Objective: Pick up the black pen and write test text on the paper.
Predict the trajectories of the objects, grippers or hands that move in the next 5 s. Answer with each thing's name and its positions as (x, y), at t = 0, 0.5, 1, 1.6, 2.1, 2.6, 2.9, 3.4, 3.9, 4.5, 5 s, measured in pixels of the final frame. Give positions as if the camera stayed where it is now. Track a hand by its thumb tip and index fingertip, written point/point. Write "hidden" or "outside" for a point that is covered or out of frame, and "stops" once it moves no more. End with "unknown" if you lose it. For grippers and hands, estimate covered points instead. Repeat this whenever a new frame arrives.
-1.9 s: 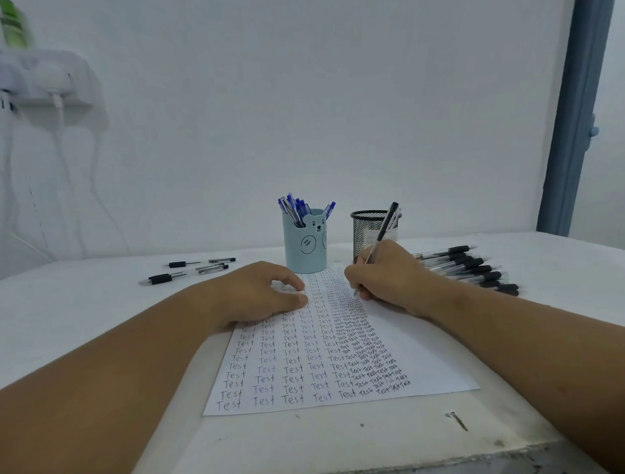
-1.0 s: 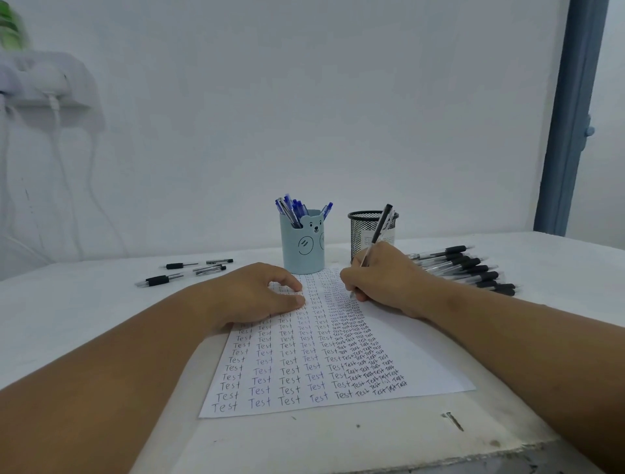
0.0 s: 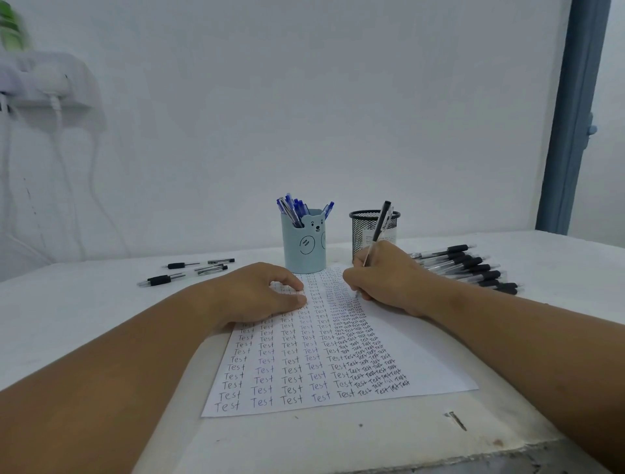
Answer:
black pen with clear barrel: (374, 242) (372, 242) (374, 242) (384, 233) (343, 233) (337, 230) (332, 234) (363, 227) (407, 252) (403, 251) (393, 251)
right hand: (353, 279)/(359, 289) (353, 277)/(360, 288) (354, 277)/(360, 289) (348, 233)/(351, 269) (325, 244)/(329, 235) (338, 237)/(334, 236) (340, 240)/(334, 244) (369, 227)/(354, 226) (421, 243)/(397, 248) (418, 245)/(393, 244) (392, 239)/(379, 236)

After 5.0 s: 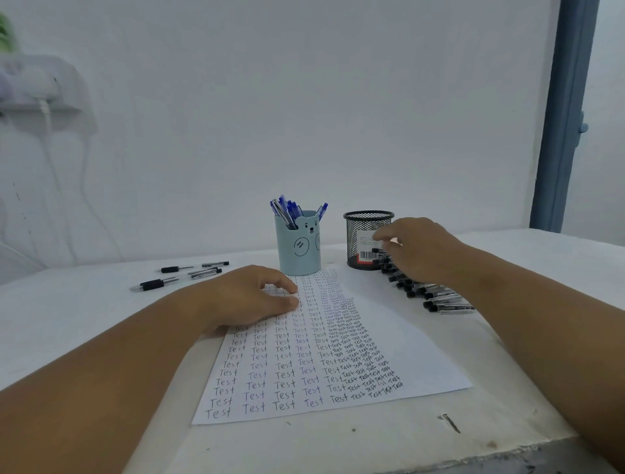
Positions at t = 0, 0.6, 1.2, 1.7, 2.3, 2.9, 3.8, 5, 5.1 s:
black pen with clear barrel: (178, 280) (178, 280) (212, 282) (233, 238) (256, 246) (369, 224) (361, 242) stops
left hand: (302, 299)/(301, 290) (246, 279)/(249, 263) (202, 277)/(213, 278) (207, 194)/(228, 218) (221, 212)/(241, 227) (308, 259)/(310, 265) (304, 299)/(299, 290) stops
right hand: (386, 239)/(373, 236) (290, 290)/(289, 277) (287, 300)/(286, 286) (304, 281)/(299, 275) (305, 261)/(303, 264) (351, 252)/(352, 265) (342, 275)/(355, 290) (340, 276)/(360, 282) (340, 276)/(361, 279)

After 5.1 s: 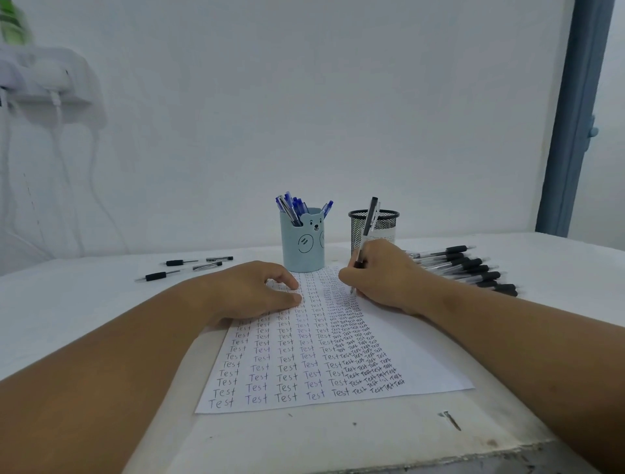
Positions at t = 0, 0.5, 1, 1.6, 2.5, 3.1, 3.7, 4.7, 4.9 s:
black pen with clear barrel: (365, 239) (366, 239) (365, 239) (363, 238) (368, 233) (360, 217) (340, 226) (412, 250) (410, 253)
right hand: (344, 273)/(364, 277) (344, 273)/(356, 280) (342, 273)/(353, 278) (344, 271)/(357, 280) (345, 262)/(358, 272) (352, 227)/(343, 205) (342, 228)/(339, 235) (424, 245)/(402, 249) (429, 247)/(402, 248)

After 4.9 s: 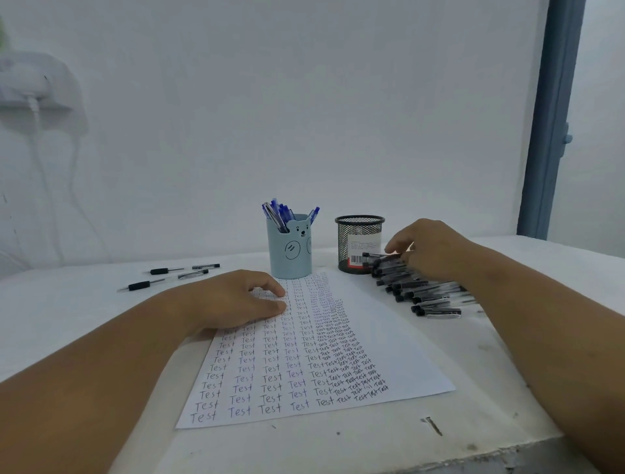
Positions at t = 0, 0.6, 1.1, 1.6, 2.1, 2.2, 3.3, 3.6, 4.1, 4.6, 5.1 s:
black pen with clear barrel: (395, 258) (416, 257) stops
black pen with clear barrel: (164, 281) (164, 281) (184, 276) (195, 231) (226, 251) (237, 258) (356, 248) stops
left hand: (290, 303)/(290, 294) (278, 288)/(279, 277) (193, 279)/(188, 264) (201, 233)/(208, 231) (202, 223)/(208, 230) (213, 232)/(212, 233) (293, 298)/(289, 294) stops
right hand: (414, 252)/(388, 253) (319, 263)/(302, 262) (274, 302)/(268, 290) (276, 302)/(271, 288) (312, 266)/(301, 264) (312, 264)/(302, 263) (330, 278)/(332, 284) (338, 274)/(350, 289) (335, 277)/(342, 294) (333, 277)/(346, 291) (331, 278)/(349, 289)

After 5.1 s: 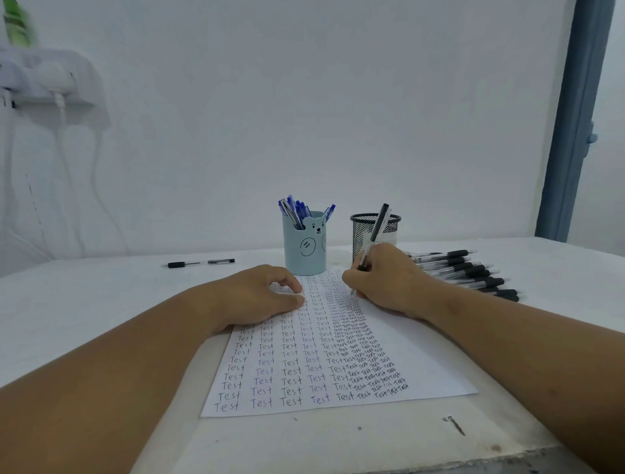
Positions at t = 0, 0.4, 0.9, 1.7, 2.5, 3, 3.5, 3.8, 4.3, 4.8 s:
black pen with clear barrel: (371, 244) (371, 245) (370, 244) (370, 244) (377, 235) (359, 228) (345, 234) (340, 239) (363, 246) (407, 254)
right hand: (347, 276)/(364, 287) (347, 276)/(365, 287) (349, 278)/(364, 286) (349, 276)/(365, 283) (351, 262)/(364, 277) (339, 237)/(341, 215) (339, 238)/(337, 229) (340, 243)/(337, 245) (376, 243)/(355, 240) (434, 252)/(403, 244)

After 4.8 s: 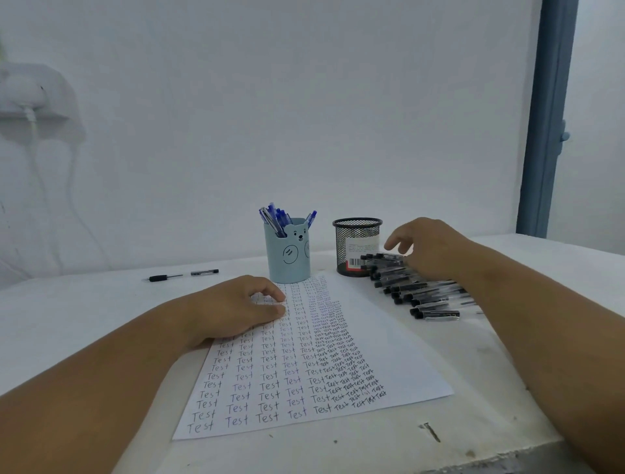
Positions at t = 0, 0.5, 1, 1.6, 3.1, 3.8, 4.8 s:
black pen with clear barrel: (182, 276) (182, 276) (185, 273) (223, 213) (338, 246) stops
left hand: (289, 306)/(288, 299) (273, 295)/(273, 296) (210, 272)/(212, 259) (215, 216)/(225, 229) (298, 306)/(295, 299) stops
right hand: (415, 254)/(385, 248) (305, 276)/(297, 274) (283, 297)/(283, 298) (284, 298)/(282, 298) (331, 277)/(336, 286) (329, 282)/(339, 290) (329, 279)/(338, 285)

